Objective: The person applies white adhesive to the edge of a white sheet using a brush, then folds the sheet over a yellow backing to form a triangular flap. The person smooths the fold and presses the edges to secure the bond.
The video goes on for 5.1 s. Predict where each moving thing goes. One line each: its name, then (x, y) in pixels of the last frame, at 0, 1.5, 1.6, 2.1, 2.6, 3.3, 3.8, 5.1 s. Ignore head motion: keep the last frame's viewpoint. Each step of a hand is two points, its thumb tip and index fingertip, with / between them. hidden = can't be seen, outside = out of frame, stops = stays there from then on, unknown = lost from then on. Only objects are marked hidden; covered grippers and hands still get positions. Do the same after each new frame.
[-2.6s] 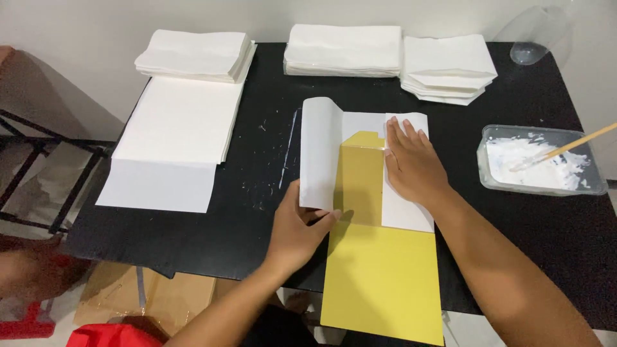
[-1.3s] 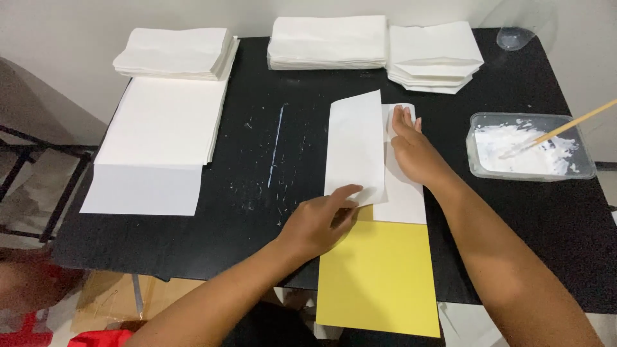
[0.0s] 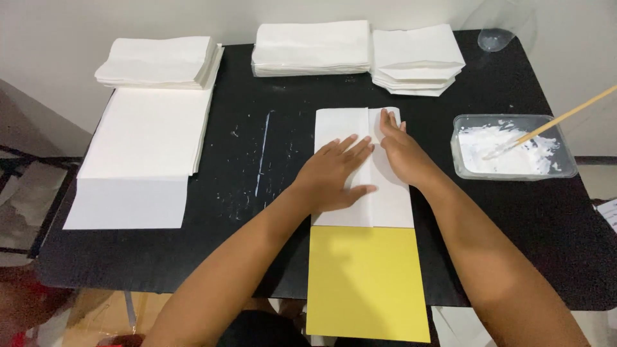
white paper sheet: (363, 168) (362, 167) (363, 166) (362, 171) (361, 167) (361, 168) (358, 165) (322, 150)
yellow backing board: (366, 278) (366, 278) (366, 278) (366, 278) (366, 278) (366, 279) (365, 279) (347, 272)
left hand: (374, 187)/(373, 147) (389, 251)/(377, 203) (379, 222)/(377, 181) (382, 137)/(374, 114) (391, 265)/(375, 208) (341, 160)/(315, 138) (324, 148)/(298, 135) (301, 127)/(298, 131)
right hand: (387, 146)/(385, 114) (389, 144)/(387, 113) (389, 143)/(387, 112) (388, 143)/(389, 113) (391, 139)/(387, 109) (385, 142)/(398, 116) (386, 126)/(412, 106) (338, 215)/(336, 136)

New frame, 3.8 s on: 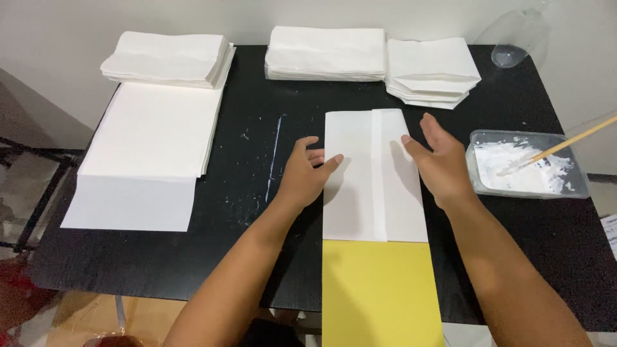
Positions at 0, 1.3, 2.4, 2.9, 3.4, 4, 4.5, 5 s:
white paper sheet: (373, 175) (340, 159) (358, 167) (361, 174) (361, 176) stops
yellow backing board: (380, 293) (360, 285) (366, 301) (365, 283) (359, 284) stops
left hand: (340, 156)/(312, 141) (321, 134)/(314, 137) (332, 141)/(328, 140) (331, 157)/(317, 133) (336, 159)/(322, 144) (336, 157)/(324, 142) (333, 154)/(325, 144) (338, 153)/(341, 140)
right hand: (406, 137)/(431, 118) (352, 225)/(354, 145) (393, 144)/(399, 138) (399, 153)/(408, 141) (389, 158)/(390, 145) (385, 155)/(390, 143) (383, 152)/(390, 143) (376, 154)/(375, 139)

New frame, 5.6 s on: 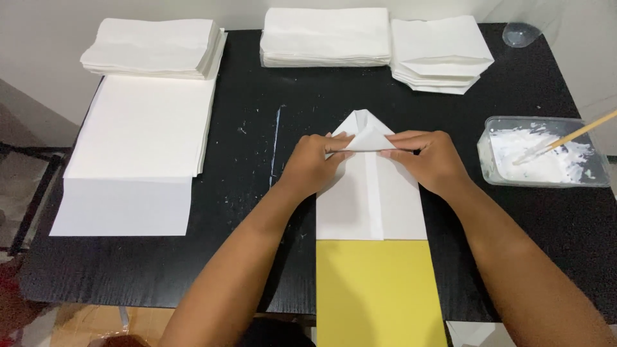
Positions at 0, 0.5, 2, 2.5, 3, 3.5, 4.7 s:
white paper sheet: (369, 179) (371, 182) (372, 190) stops
left hand: (347, 154)/(357, 140) (357, 161)/(364, 147) (360, 176)/(372, 167) (358, 182)/(372, 173) (368, 191)/(370, 182) (372, 194)/(375, 186) (369, 204)/(374, 193)
right hand: (387, 153)/(384, 142) (388, 156)/(378, 144) (389, 168)/(379, 145) (373, 184)/(370, 146) (377, 200)/(371, 160) (386, 198)/(378, 165) (382, 195)/(373, 164)

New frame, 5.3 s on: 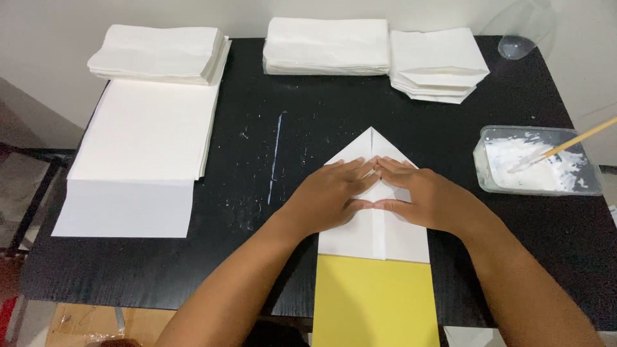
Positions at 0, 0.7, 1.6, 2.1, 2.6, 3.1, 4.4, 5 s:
left hand: (374, 204)/(379, 176) (377, 223)/(381, 208) (362, 197)/(366, 159) (366, 210)/(368, 202) (362, 198)/(361, 155) (371, 201)/(366, 159) (388, 171)/(389, 138) (373, 205)/(380, 178)
right hand: (374, 203)/(372, 168) (377, 197)/(374, 164) (372, 198)/(366, 164) (373, 199)/(366, 168) (374, 200)/(369, 164) (372, 196)/(381, 153) stops

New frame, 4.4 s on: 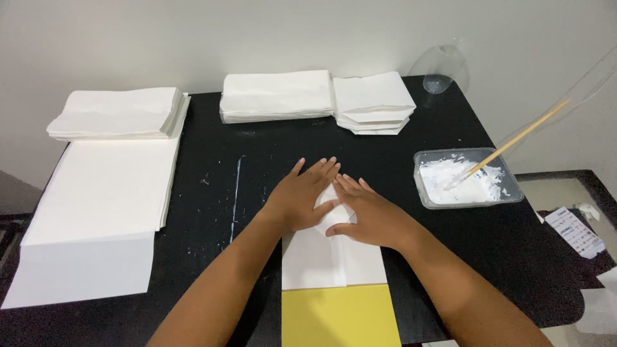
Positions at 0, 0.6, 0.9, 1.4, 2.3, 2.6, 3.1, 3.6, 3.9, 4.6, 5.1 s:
left hand: (339, 200)/(338, 170) (327, 234)/(334, 208) (318, 231)/(314, 233) (335, 208)/(332, 177) (322, 205)/(331, 183) (337, 218)/(332, 180) (335, 269)/(343, 230) (320, 241)/(325, 210) (322, 235)/(326, 221) (320, 233)/(321, 225) (318, 236)/(322, 223)
right hand: (324, 229)/(333, 184) (326, 231)/(332, 186) (327, 231)/(332, 186) (324, 231)/(332, 184) (323, 258)/(334, 184) (324, 264)/(335, 181) (332, 255)/(334, 179) (334, 204)/(331, 176) (332, 245)/(331, 184) (331, 235)/(329, 226) (332, 236)/(329, 233)

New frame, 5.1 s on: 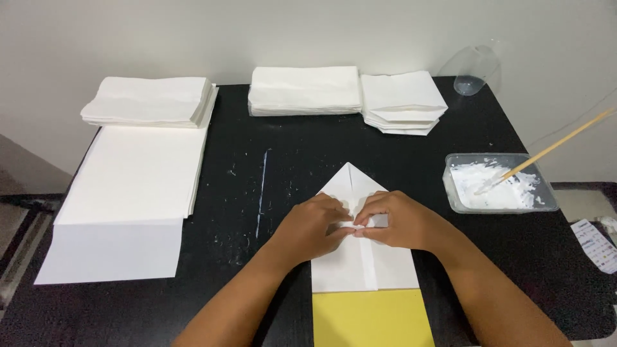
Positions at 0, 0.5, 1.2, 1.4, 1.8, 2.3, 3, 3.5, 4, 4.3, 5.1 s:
left hand: (347, 233)/(351, 220) (345, 222)/(348, 212) (345, 217)/(348, 206) (343, 224)/(346, 208) (346, 232)/(352, 211) (352, 237)/(357, 226) (352, 236)/(358, 225) (349, 229)/(358, 208) (349, 216)/(359, 192) (346, 214)/(346, 194) (345, 209)/(342, 200)
right hand: (360, 234)/(357, 230) (358, 211)/(358, 214) (356, 198)/(352, 198) (359, 203)/(353, 203) (365, 235)/(356, 224) (371, 241)/(362, 226) (367, 235)/(361, 232) (364, 221)/(356, 222) (363, 207)/(357, 208) (360, 202)/(356, 200) (363, 202)/(380, 185)

